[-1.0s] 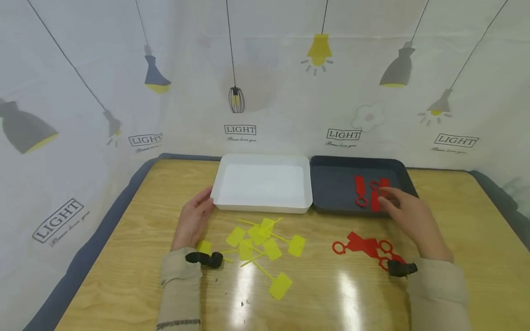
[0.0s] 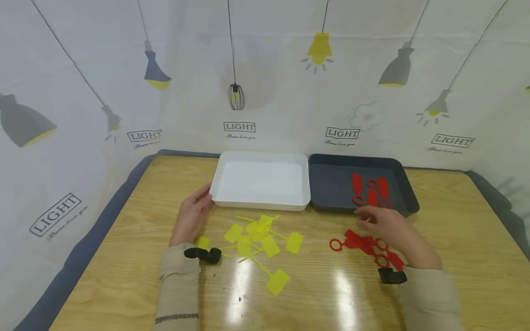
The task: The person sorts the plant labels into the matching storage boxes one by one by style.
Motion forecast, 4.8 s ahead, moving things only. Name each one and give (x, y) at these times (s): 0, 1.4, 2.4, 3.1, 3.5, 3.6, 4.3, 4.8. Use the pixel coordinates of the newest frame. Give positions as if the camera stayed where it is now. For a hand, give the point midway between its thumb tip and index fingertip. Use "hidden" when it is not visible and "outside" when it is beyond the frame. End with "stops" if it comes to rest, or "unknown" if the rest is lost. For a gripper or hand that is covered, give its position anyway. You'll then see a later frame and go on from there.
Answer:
red plant label with ring: (363, 244) (363, 249) (363, 245) (354, 238) (347, 235) (343, 232) (335, 232) (332, 223)
right hand: (350, 216) (344, 236) (346, 228) (348, 217) (345, 215) (344, 216) (340, 224) (339, 220)

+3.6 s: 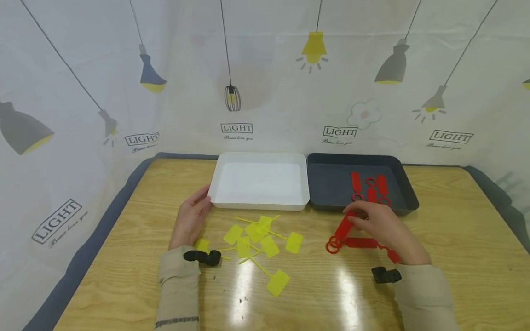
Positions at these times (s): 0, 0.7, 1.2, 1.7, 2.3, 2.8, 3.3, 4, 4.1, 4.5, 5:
red plant label with ring: (342, 231) (335, 231) (331, 222) (335, 198) (348, 187) (355, 182) (352, 182) (346, 183) stops
right hand: (343, 215) (340, 223) (338, 220) (346, 201) (348, 196) (351, 191) (345, 186) (338, 191) stops

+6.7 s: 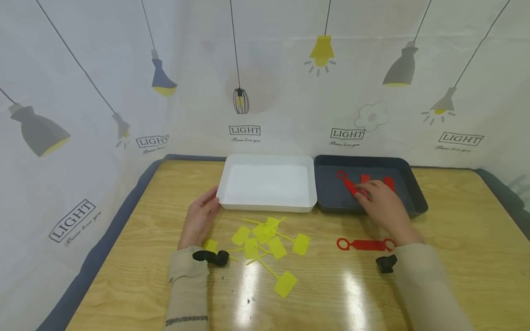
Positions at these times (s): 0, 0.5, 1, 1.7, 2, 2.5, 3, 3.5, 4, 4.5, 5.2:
red plant label with ring: (396, 251) (396, 251) (396, 251) (396, 251) (396, 251) (406, 262) (408, 264) (401, 263) (391, 258) (370, 249) (370, 251)
right hand: (352, 190) (374, 196) (385, 207) (382, 222) (381, 229) (380, 239) (381, 241) (385, 235) (382, 232) (375, 228) (369, 226)

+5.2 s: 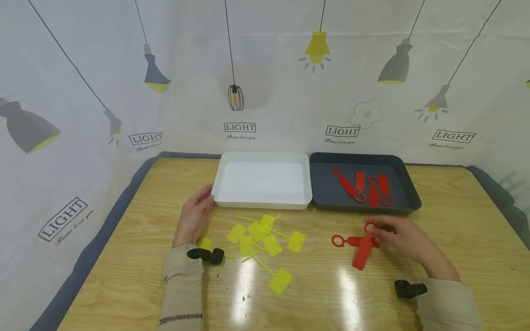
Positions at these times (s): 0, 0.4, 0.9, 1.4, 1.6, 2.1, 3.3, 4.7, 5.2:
red plant label with ring: (364, 247) (353, 244) (346, 239) (343, 224) (340, 225) (339, 208) (347, 181) (334, 183) (331, 185)
right hand: (363, 223) (363, 229) (362, 232) (358, 225) (357, 227) (353, 216) (353, 186) (338, 188) (334, 195)

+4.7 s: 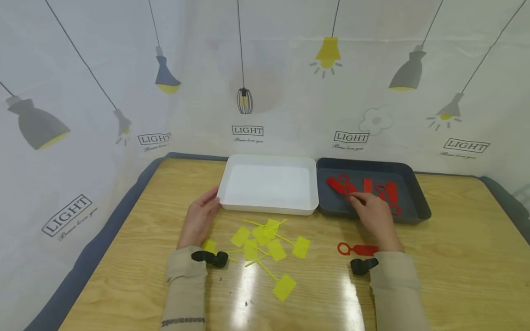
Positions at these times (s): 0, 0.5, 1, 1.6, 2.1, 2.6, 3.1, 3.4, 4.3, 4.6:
right hand: (345, 194) (340, 201) (341, 201) (340, 201) (344, 193) (355, 188) (351, 210) (357, 227) (365, 246) (365, 246)

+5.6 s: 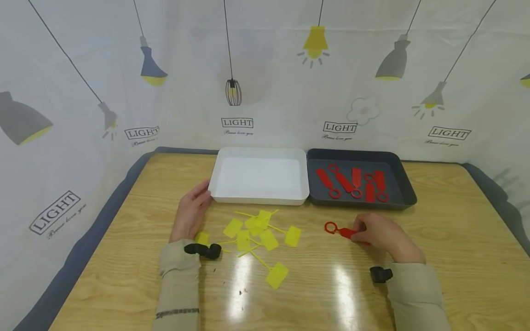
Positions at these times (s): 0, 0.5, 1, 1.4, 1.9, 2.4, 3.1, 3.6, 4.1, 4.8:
red plant label with ring: (348, 233) (350, 226) (353, 208) (353, 197) (349, 184) (344, 179) (337, 177) (332, 180) stops
right hand: (349, 233) (350, 226) (351, 209) (352, 200) (349, 188) (346, 180) (337, 177) (335, 180) (334, 181) (333, 186)

